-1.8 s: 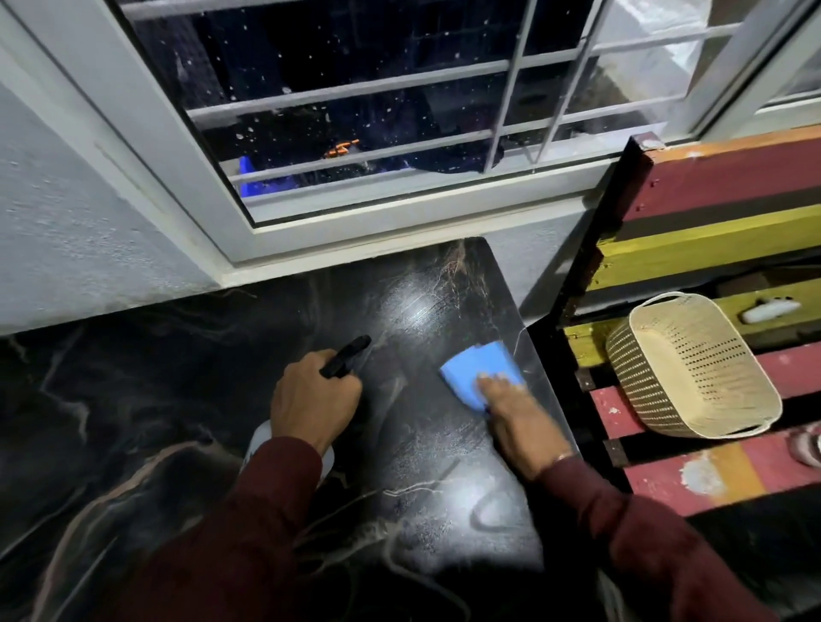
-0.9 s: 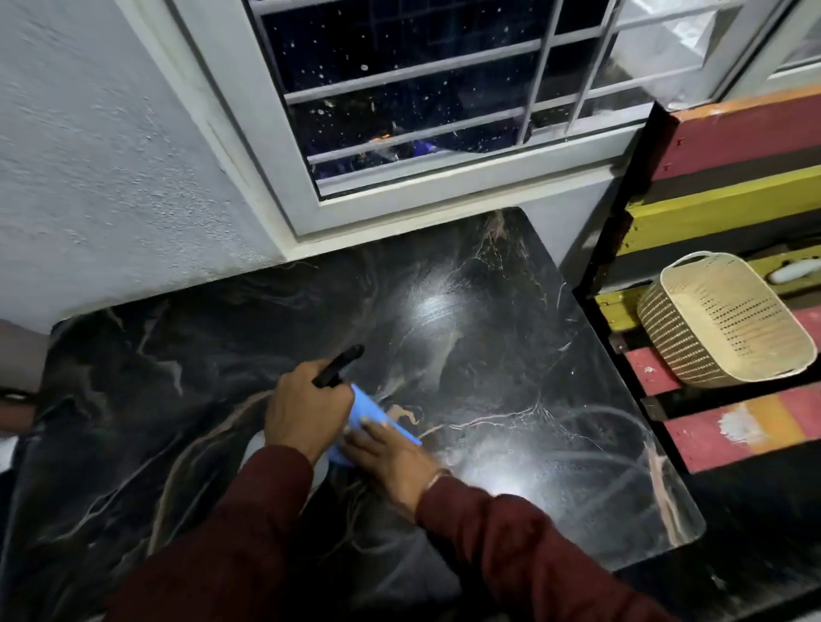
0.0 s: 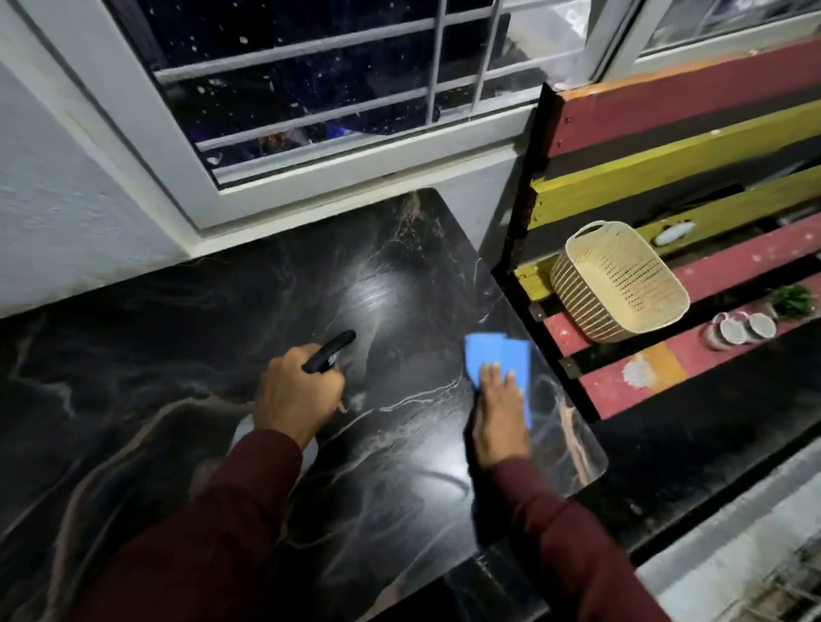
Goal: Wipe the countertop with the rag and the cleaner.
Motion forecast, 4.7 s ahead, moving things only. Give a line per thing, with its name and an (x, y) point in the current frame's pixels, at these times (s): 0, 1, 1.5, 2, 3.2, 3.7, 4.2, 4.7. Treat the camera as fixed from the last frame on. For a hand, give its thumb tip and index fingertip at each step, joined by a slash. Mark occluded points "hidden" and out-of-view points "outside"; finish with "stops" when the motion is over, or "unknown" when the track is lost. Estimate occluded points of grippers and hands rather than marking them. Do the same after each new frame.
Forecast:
blue folded rag: (498, 363) (453, 304) (381, 322) (399, 300) (202, 314) (389, 248) (294, 355) (65, 559)
white spray bottle with black nozzle: (304, 383) (332, 340) (279, 361) (177, 424) (139, 373) (143, 375) (56, 438) outside
left hand: (326, 368)/(326, 383) (356, 320)/(355, 337) (303, 337)/(306, 354) (212, 398)/(205, 406) (163, 342)/(169, 349) (165, 343)/(170, 357) (91, 399)/(89, 422) outside
right hand: (488, 405)/(489, 369) (458, 339)/(453, 314) (389, 368)/(380, 339) (407, 338)/(406, 304) (195, 358)/(195, 329) (377, 274)/(391, 261) (308, 384)/(306, 357) outside/(56, 585)

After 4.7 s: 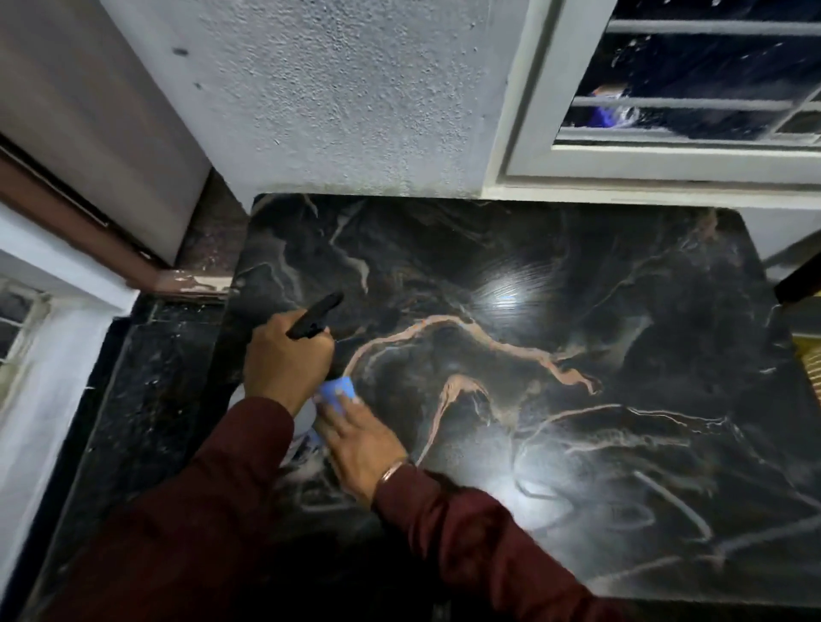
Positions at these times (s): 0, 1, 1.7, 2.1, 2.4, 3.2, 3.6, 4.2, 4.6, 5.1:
blue folded rag: (333, 399) (372, 290) (281, 338) (210, 424) (204, 353) (219, 543) (171, 495) (276, 453) (371, 344) (385, 399)
white spray bottle with black nozzle: (291, 353) (213, 411) (129, 464) (107, 483) (71, 514) (89, 621) outside outside outside outside
left hand: (322, 324)/(323, 337) (245, 385)/(244, 393) (154, 433)/(159, 441) (132, 449)/(138, 461) (99, 474)/(107, 487) (108, 562)/(118, 576) (132, 614)/outside (188, 596)/(204, 601) (195, 578)/(203, 564) (194, 574)/(182, 542)
right hand: (330, 450)/(321, 415) (365, 321)/(371, 298) (311, 360)/(294, 337) (249, 439)/(220, 420) (219, 381)/(215, 353) (264, 547)/(229, 538) (200, 532)/(166, 505) (306, 483)/(285, 450) (386, 380)/(378, 347) (418, 423)/(387, 401)

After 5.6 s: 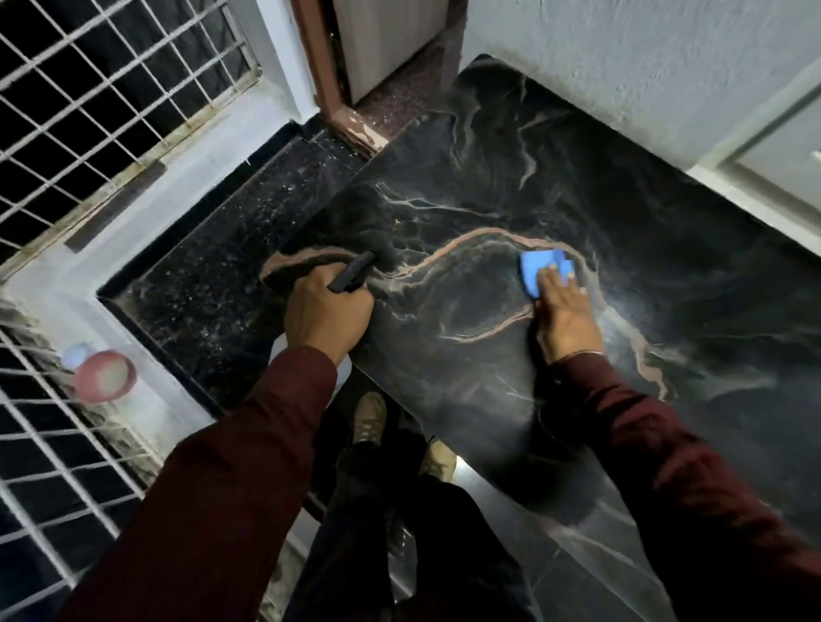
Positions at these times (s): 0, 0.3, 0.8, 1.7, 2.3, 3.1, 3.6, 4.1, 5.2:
blue folded rag: (545, 269) (420, 360) (551, 328) (434, 205) (432, 291) (542, 433) (499, 413) (527, 407) (653, 420)
white spray bottle with black nozzle: (331, 305) (364, 292) (410, 256) (415, 146) (474, 203) (487, 278) (545, 340) (590, 375) (651, 325)
left hand: (355, 284)/(361, 293) (392, 275)/(392, 288) (446, 246)/(440, 261) (448, 140)/(448, 149) (508, 207)/(494, 215) (533, 280)/(532, 284) (586, 351)/(564, 362) (634, 388)/(611, 395) (692, 337)/(675, 345)
right hand: (547, 309)/(546, 279) (435, 398)/(419, 364) (514, 375)/(537, 339) (433, 237)/(431, 205) (420, 335)/(428, 291) (523, 483)/(548, 442) (478, 466)/(495, 420) (492, 446)/(502, 406) (609, 447)/(642, 427)

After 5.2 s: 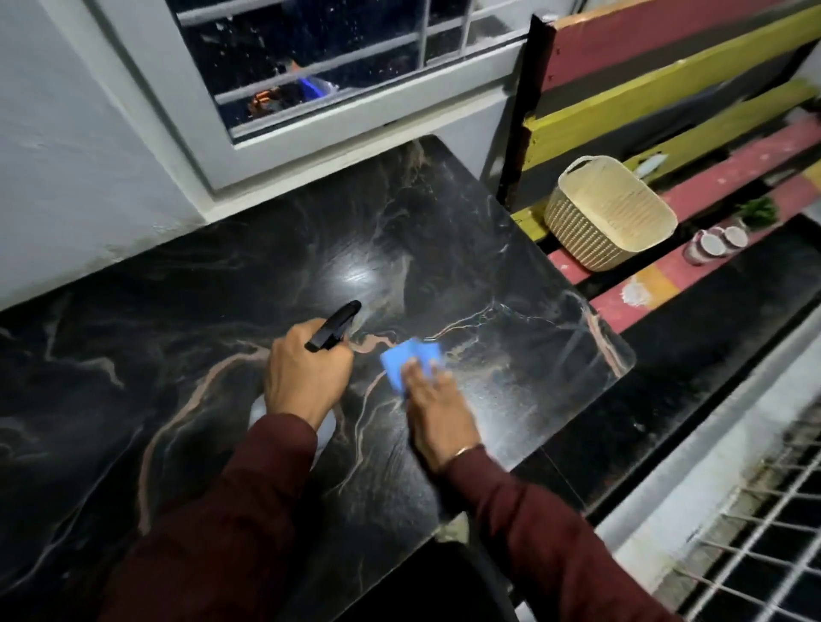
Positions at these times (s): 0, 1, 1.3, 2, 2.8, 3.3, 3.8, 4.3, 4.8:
blue folded rag: (410, 360) (616, 342) (594, 318) (488, 271) (273, 286) (246, 252) (233, 236) (61, 313) (223, 230)
white spray bottle with black nozzle: (310, 365) (500, 329) (497, 318) (383, 315) (191, 360) (45, 440) (44, 387) outside outside
left hand: (336, 335)/(336, 354) (523, 312)/(515, 327) (524, 300)/(513, 313) (404, 286)/(408, 297) (217, 328)/(223, 344) (70, 388)/(85, 407) (71, 338)/(85, 344) outside outside
right hand: (421, 407)/(414, 370) (606, 369)/(605, 347) (597, 348)/(592, 321) (478, 312)/(482, 280) (282, 328)/(273, 298) (243, 310)/(242, 265) (250, 267)/(243, 241) (85, 374)/(76, 345) (230, 282)/(233, 247)

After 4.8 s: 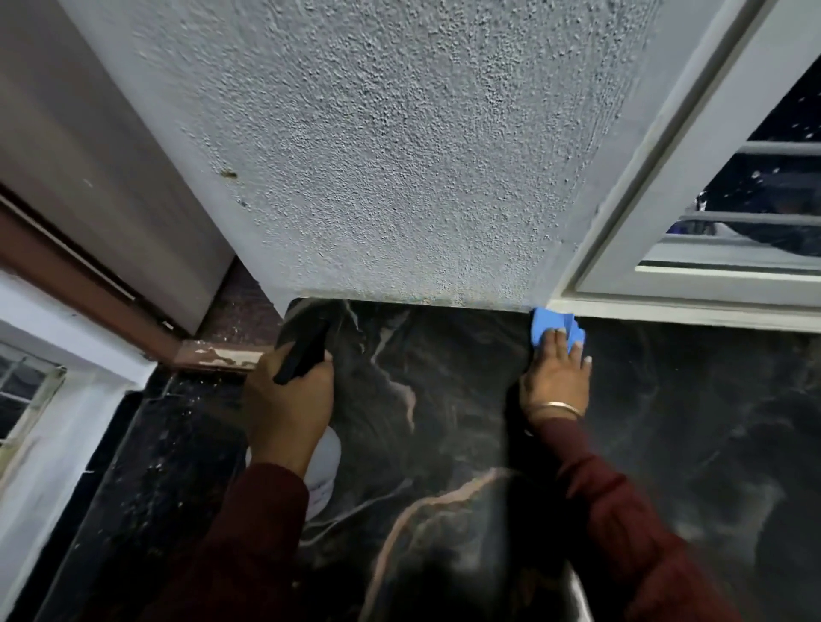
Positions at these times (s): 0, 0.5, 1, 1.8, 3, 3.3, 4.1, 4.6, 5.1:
blue folded rag: (555, 330) (315, 393) (616, 375) (661, 368) (564, 393) outside outside outside outside
white spray bottle with black nozzle: (291, 398) (259, 397) (474, 383) (742, 381) (631, 443) (590, 464) (667, 534) (797, 602) outside
left hand: (324, 348)/(326, 357) (296, 348)/(298, 360) (507, 346)/(503, 358) (777, 353)/(769, 359) (654, 410)/(670, 422) (622, 421)/(617, 437) (705, 491)/(697, 518) outside outside
right hand: (532, 380)/(551, 347) (314, 446)/(298, 413) (598, 433)/(609, 394) (645, 409)/(629, 372) (557, 452)/(537, 411) (815, 461)/outside outside outside outside

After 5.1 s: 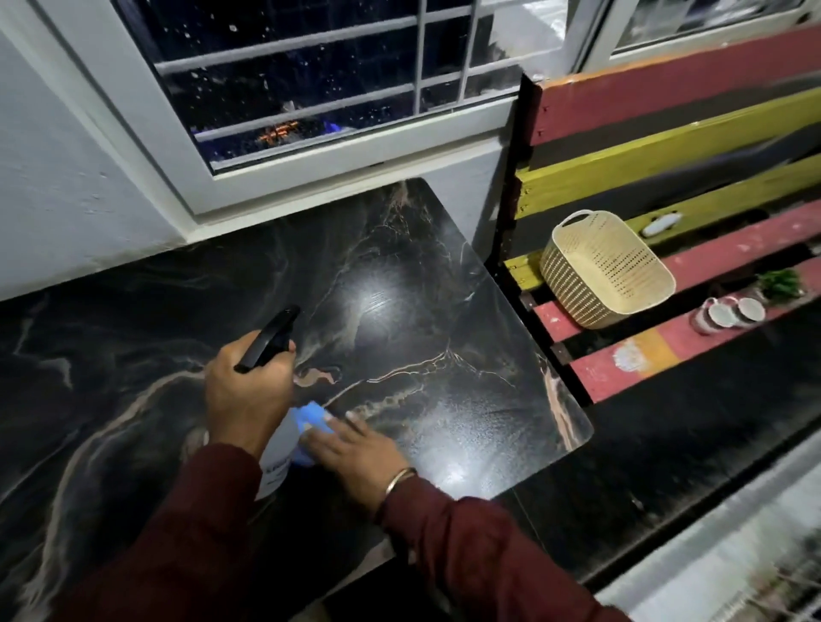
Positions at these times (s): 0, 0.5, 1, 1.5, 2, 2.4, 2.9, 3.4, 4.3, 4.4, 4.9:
blue folded rag: (309, 428) (463, 417) (544, 394) (171, 559) (193, 424) (277, 286) (20, 477) outside outside outside (188, 484)
white spray bottle with black nozzle: (254, 386) (284, 404) (182, 453) (49, 525) outside outside outside outside outside outside outside
left hand: (287, 344)/(290, 355) (319, 367)/(325, 376) (221, 412)/(223, 419) (96, 467)/(104, 477) (11, 449)/(18, 460) outside outside outside outside outside outside
right hand: (341, 468)/(314, 443) (455, 464)/(459, 427) (539, 426)/(545, 405) outside/(169, 585) (200, 491)/(203, 447) (277, 340)/(286, 296) (78, 495)/(56, 468) outside outside outside (195, 552)/(202, 498)

